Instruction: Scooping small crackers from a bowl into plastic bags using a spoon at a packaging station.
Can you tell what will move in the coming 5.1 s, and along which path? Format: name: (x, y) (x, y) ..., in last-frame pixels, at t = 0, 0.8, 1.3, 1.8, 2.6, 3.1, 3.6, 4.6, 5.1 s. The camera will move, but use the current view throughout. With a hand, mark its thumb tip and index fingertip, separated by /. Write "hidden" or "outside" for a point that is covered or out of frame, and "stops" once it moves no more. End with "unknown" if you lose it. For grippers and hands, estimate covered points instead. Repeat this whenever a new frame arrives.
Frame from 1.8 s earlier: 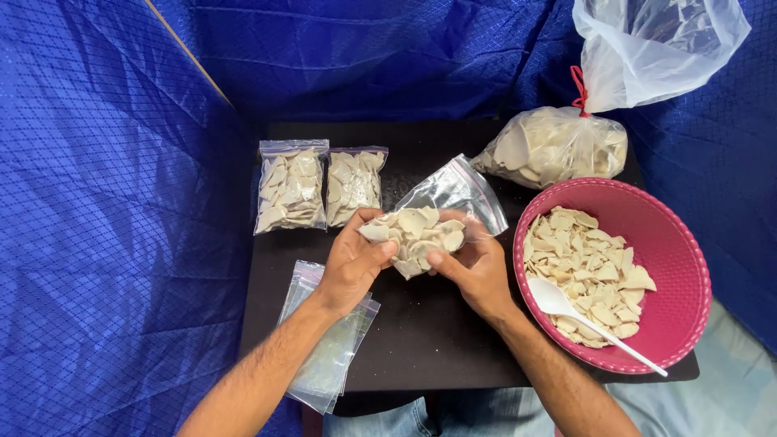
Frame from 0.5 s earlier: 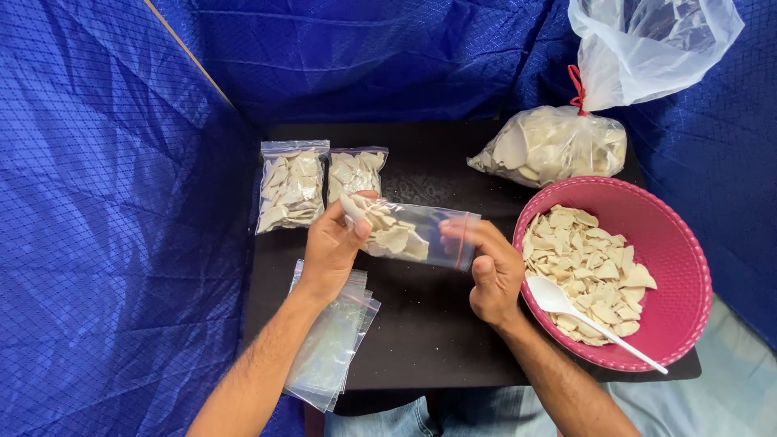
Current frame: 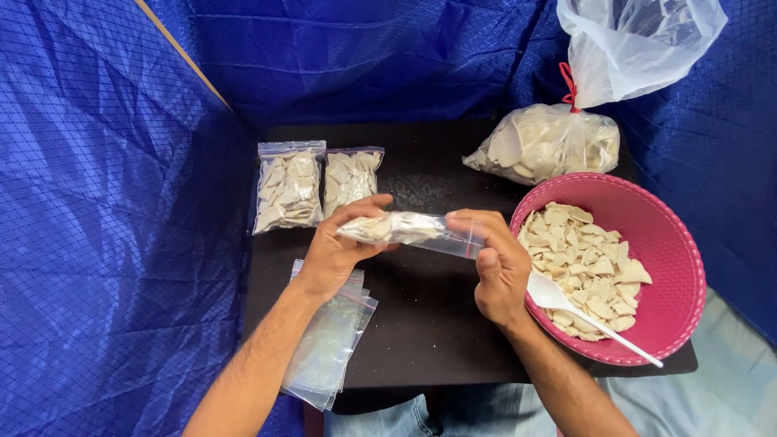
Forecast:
clear zip bag partly filled with crackers: (410, 231) (453, 296) (460, 288) (443, 279) (491, 286) (491, 283) (492, 281) (499, 276) (507, 282)
white plastic spoon: (585, 316) (585, 316) (585, 316) (601, 317) (686, 334) (682, 280) (686, 295) (654, 291) (708, 303)
left hand: (389, 242)/(384, 214) (401, 261)/(437, 251) (421, 284)/(436, 249) (411, 287)/(425, 250) (468, 300)/(465, 246) (474, 297)/(472, 252) (474, 294)/(473, 245) (477, 285)/(478, 244) (490, 283)/(488, 252)
right hand: (493, 254)/(449, 221) (502, 400)/(499, 312) (514, 398)/(490, 289) (622, 330)/(629, 296) (731, 369)/(687, 344) (694, 308)/(673, 287) (684, 317)/(679, 302) (656, 306)/(650, 297) (713, 313)/(703, 311)

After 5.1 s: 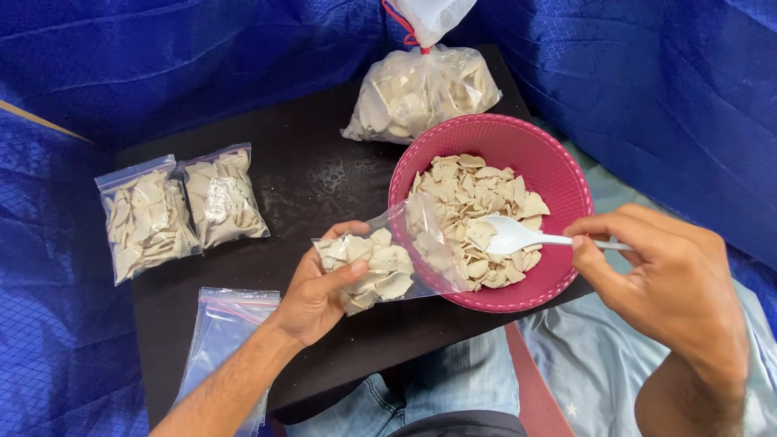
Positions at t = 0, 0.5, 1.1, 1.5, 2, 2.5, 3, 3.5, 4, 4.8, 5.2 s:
clear zip bag partly filled with crackers: (390, 257) (408, 268) (397, 267) (400, 271) (377, 250) (376, 254) (386, 262) (396, 272) (394, 268) (383, 262) (383, 263)
white plastic spoon: (549, 239) (466, 238) (461, 249) (454, 246) (560, 225) (556, 249) (563, 238) (445, 236) (445, 240) (452, 236) (452, 242)
left hand: (367, 265)/(367, 230) (373, 273)/(383, 234) (355, 273)/(374, 234) (355, 277)/(377, 234) (333, 261)/(351, 221) (333, 264)/(351, 224) (350, 266)/(362, 231) (355, 269)/(374, 236) (347, 270)/(369, 234) (337, 273)/(366, 229) (335, 274)/(372, 228)
right hand: (579, 238)/(570, 237) (503, 245)/(494, 230) (513, 246)/(505, 247) (497, 247)/(491, 245) (592, 224)/(590, 222) (582, 246)/(581, 245) (608, 232)/(595, 235) (479, 238)/(480, 233) (487, 248)/(488, 243) (501, 237)/(503, 238) (500, 242)/(501, 244)

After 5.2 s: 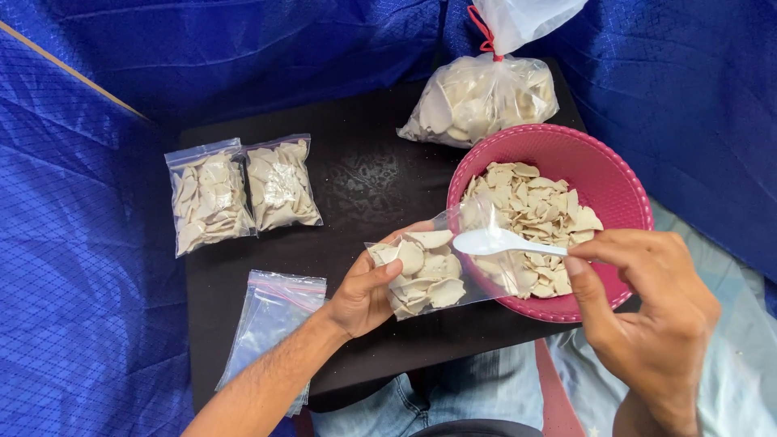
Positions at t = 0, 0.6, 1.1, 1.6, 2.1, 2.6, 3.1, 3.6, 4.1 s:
clear zip bag partly filled with crackers: (444, 261) (424, 237) (409, 230) (436, 251) (440, 258) (441, 262) (422, 231) (439, 246) (448, 262)
white plastic spoon: (527, 245) (590, 227) (542, 255) (601, 242) (559, 236) (518, 250) (583, 243) (558, 266) (602, 244)
left hand: (401, 266)/(432, 226) (382, 253)/(411, 211) (382, 240)/(396, 205) (412, 268)/(417, 222) (413, 277)/(427, 228) (411, 279)/(426, 230) (393, 250)/(404, 206) (408, 269)/(416, 220) (418, 275)/(427, 231)
right hand: (576, 250)/(578, 252) (643, 234)/(639, 230) (568, 257)/(566, 250) (647, 239)/(640, 242) (602, 235)/(603, 232) (555, 253)/(555, 248) (614, 248)/(614, 239) (586, 263)/(583, 264) (644, 241)/(639, 243)

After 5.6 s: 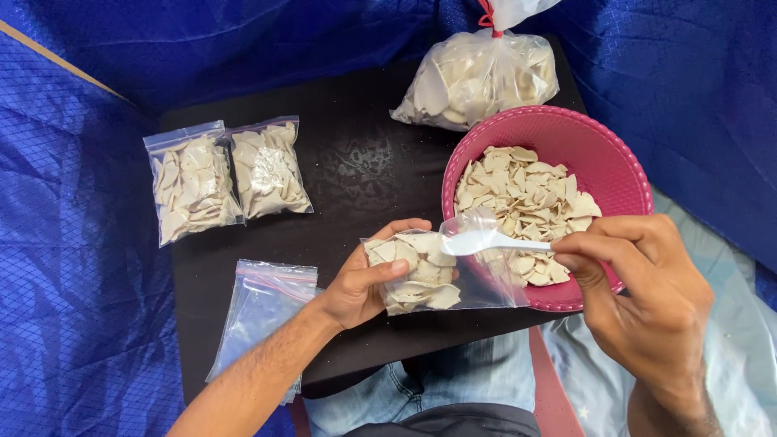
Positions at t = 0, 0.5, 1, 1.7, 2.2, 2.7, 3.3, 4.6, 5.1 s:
clear zip bag partly filled with crackers: (444, 267) (447, 269) (446, 270) (446, 271) (446, 265) (446, 264) (444, 262) (443, 264) (426, 242)
white plastic spoon: (515, 244) (517, 249) (512, 262) (510, 258) (502, 264) (519, 250) (523, 239) (513, 245) (592, 229)
left hand: (407, 268)/(430, 225) (407, 267)/(427, 227) (407, 266)/(429, 227) (403, 264)/(428, 227) (397, 258)/(425, 225) (394, 257)/(425, 223) (389, 255)/(422, 221) (391, 257)/(425, 221) (391, 241)/(408, 216)
right hand: (565, 246)/(562, 241) (570, 248)/(569, 245) (569, 256)/(559, 257) (559, 257)/(560, 255) (550, 263)/(549, 256) (570, 250)/(573, 245) (577, 238)/(585, 237) (558, 248)/(560, 245) (626, 234)/(625, 226)

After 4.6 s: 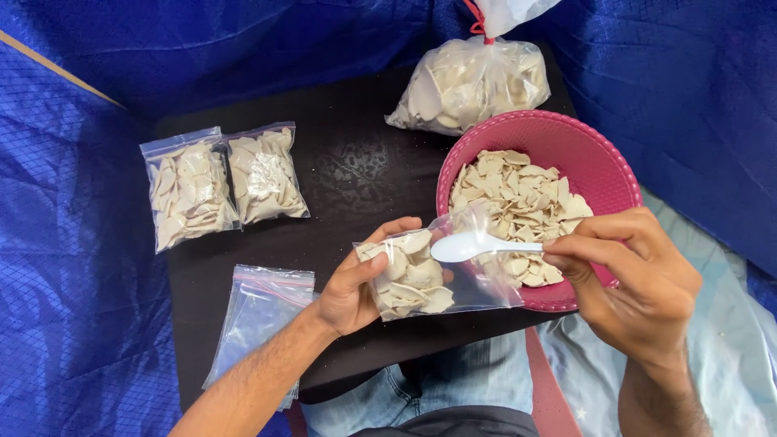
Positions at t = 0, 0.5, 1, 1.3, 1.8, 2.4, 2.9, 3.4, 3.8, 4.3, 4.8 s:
clear zip bag partly filled with crackers: (437, 266) (420, 245) (425, 250) (431, 262) (438, 256) (442, 260) (438, 258) (424, 250) stops
white plastic spoon: (505, 245) (582, 229) (579, 249) (571, 244) (558, 251) (548, 250) (526, 260) (590, 220) (568, 238) (558, 244) (566, 248)
left hand: (385, 260)/(419, 223) (385, 243)/(403, 219) (393, 260)/(402, 224) (399, 260)/(415, 227) (411, 266)/(418, 229) (409, 264)/(426, 232) (404, 274)/(419, 228) (392, 259)/(403, 220) stops
right hand: (549, 247)/(551, 244) (616, 232)/(615, 224) (611, 252)/(599, 241) (600, 245)/(594, 237) (586, 250)/(584, 246) (588, 241)/(585, 235) (571, 256)/(565, 247) (639, 216)/(640, 211) (594, 240)/(594, 230) (600, 244)/(579, 239) (593, 251)/(590, 240)

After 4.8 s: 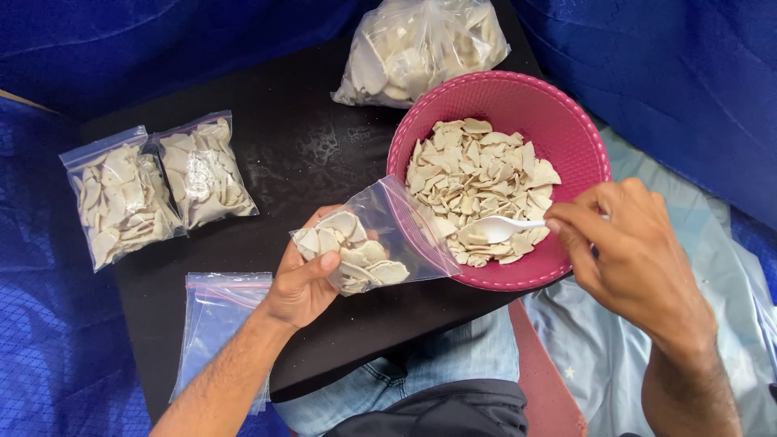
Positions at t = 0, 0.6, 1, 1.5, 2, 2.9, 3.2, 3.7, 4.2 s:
clear zip bag partly filled with crackers: (374, 242) (385, 252) (393, 257) (386, 256) (361, 227) (383, 247) (378, 247) (366, 241) (349, 221)
white plastic spoon: (527, 225) (552, 213) (470, 241) (455, 262) (515, 229) (471, 221) (445, 230) (511, 186) (498, 214)
left hand: (337, 256)/(349, 215) (349, 264)/(360, 224) (354, 266)/(366, 227) (349, 267)/(363, 223) (330, 250)/(340, 211) (348, 261)/(363, 221) (341, 262)/(358, 221) (345, 272)/(347, 214) (329, 254)/(326, 197)
right hand: (555, 225)/(551, 214) (595, 203)/(590, 203) (512, 234)/(508, 224) (501, 253)/(486, 251) (539, 227)/(534, 220) (515, 211)/(513, 209) (482, 221)/(484, 212) (563, 183)/(566, 174) (527, 210)/(530, 210)

